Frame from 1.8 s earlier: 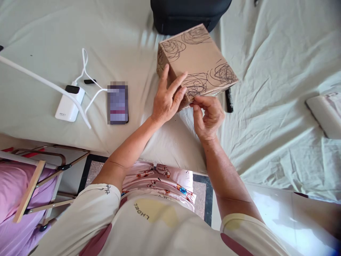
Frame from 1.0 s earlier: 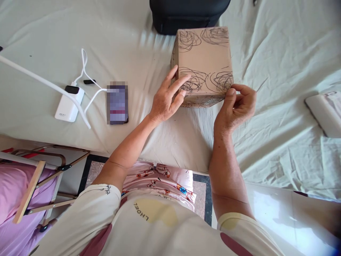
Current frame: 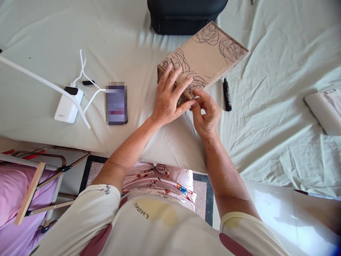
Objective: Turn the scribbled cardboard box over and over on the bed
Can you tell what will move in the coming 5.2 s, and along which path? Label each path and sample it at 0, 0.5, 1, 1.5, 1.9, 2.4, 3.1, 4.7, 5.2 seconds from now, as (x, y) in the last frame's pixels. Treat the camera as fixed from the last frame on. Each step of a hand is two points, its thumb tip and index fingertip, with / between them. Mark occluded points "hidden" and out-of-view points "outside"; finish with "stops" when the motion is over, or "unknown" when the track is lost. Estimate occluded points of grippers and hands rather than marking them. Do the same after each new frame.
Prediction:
scribbled cardboard box: (201, 62) (206, 66) (201, 67) (202, 63) (202, 65) (217, 55) (210, 67) (209, 62) (208, 61)
left hand: (195, 102)/(191, 80) (181, 93)/(190, 87) (167, 82)/(177, 81) (173, 86)/(166, 82) (165, 95)/(163, 89) (165, 81)/(164, 76) (175, 87)/(183, 68) (173, 89)/(172, 59) (178, 87)/(170, 58)
right hand: (193, 100)/(190, 89) (204, 97)/(206, 82) (221, 93)/(245, 72) (208, 99)/(219, 87) (210, 100)/(214, 99) (245, 89)/(244, 82) (232, 94)/(255, 75) (208, 96)/(242, 72) unknown

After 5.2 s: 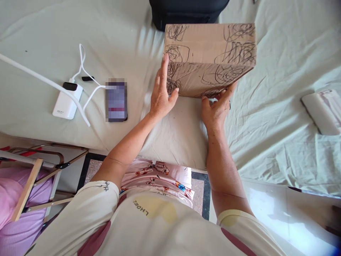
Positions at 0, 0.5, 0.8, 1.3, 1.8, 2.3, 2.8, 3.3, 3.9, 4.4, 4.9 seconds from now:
scribbled cardboard box: (209, 58) (202, 69) (202, 69) (201, 67) (189, 62) (202, 60) (201, 60) (201, 58) (202, 50) (192, 47) (204, 45)
left hand: (179, 85)/(171, 55) (175, 81)/(175, 70) (185, 90)/(189, 76) (180, 91)/(190, 75) (171, 79)/(175, 63) (189, 94)/(190, 75) (179, 86)/(186, 65) (171, 96)/(171, 85) (171, 82)/(170, 68) (170, 74)/(168, 62) (183, 83)/(193, 74)

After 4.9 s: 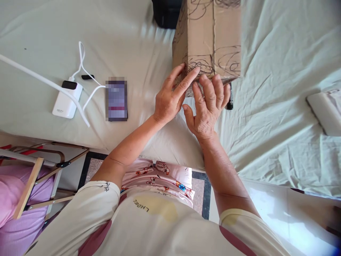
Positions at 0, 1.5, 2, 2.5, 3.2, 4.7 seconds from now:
scribbled cardboard box: (208, 43) (215, 49) (223, 60) (222, 61) (214, 60) (205, 63)
left hand: (185, 82)/(196, 72) (196, 92)/(190, 57) (187, 100)/(189, 59) (184, 96)/(185, 60) (173, 92)/(172, 63) (188, 94)/(199, 74)

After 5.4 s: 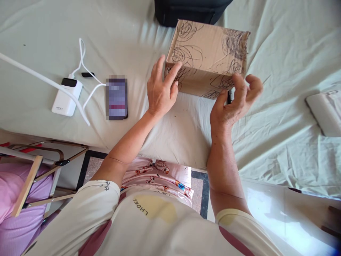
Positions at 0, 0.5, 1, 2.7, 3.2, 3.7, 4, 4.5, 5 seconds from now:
scribbled cardboard box: (207, 58) (208, 55) (214, 57) (213, 58) (211, 57) (210, 54) (212, 54) (203, 63) (198, 55)
left hand: (173, 82)/(179, 64) (177, 88)/(176, 63) (181, 81)/(173, 57) (186, 86)/(199, 64) (179, 83)/(186, 55) (174, 83)/(164, 63) (175, 80)/(161, 59) (174, 77)/(170, 58) (187, 87)/(187, 65)
right hand: (222, 94)/(230, 75) (207, 101)/(236, 69) unknown

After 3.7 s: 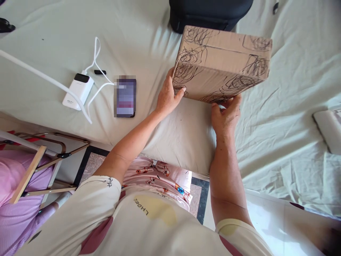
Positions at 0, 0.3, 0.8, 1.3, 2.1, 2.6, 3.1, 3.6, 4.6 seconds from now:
scribbled cardboard box: (221, 63) (223, 62) (214, 70) (210, 62) (214, 64) (212, 62) (217, 65) (220, 72) (209, 64)
left hand: (182, 87)/(174, 67) (184, 84)/(172, 63) (184, 81)/(181, 62) (197, 92)/(197, 71) (192, 85)/(199, 71) (186, 81)/(189, 68) (198, 92)/(203, 78) (192, 90)/(202, 87) (206, 101)/(208, 78)
right hand: (211, 107)/(227, 91) (222, 102)/(242, 85) (233, 97)/(239, 87) (194, 109)/(195, 93) (226, 93)/(228, 96) (186, 113)/(188, 105) (194, 110)/(205, 88) (226, 97)/(245, 80) (201, 109)/(200, 101)

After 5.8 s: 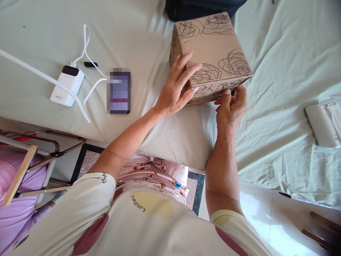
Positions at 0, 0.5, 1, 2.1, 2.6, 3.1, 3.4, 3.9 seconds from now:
scribbled cardboard box: (210, 58) (234, 51) (221, 49) (227, 58) (226, 59) (226, 66) (234, 58) (226, 65)
left hand: (196, 86)/(201, 66) (190, 90)/(193, 80) (186, 84)/(182, 83) (187, 91)/(188, 90) (186, 83)/(184, 89) (176, 69)/(182, 66) (173, 58)/(186, 61) (181, 59)/(178, 71)
right hand: (227, 88)/(226, 86) (241, 90)/(263, 72) (202, 101)/(209, 96) (262, 87)/(261, 76) (283, 85)/(262, 89) (266, 89)/(270, 81) (267, 95)/(289, 77) (274, 95)/(287, 76)

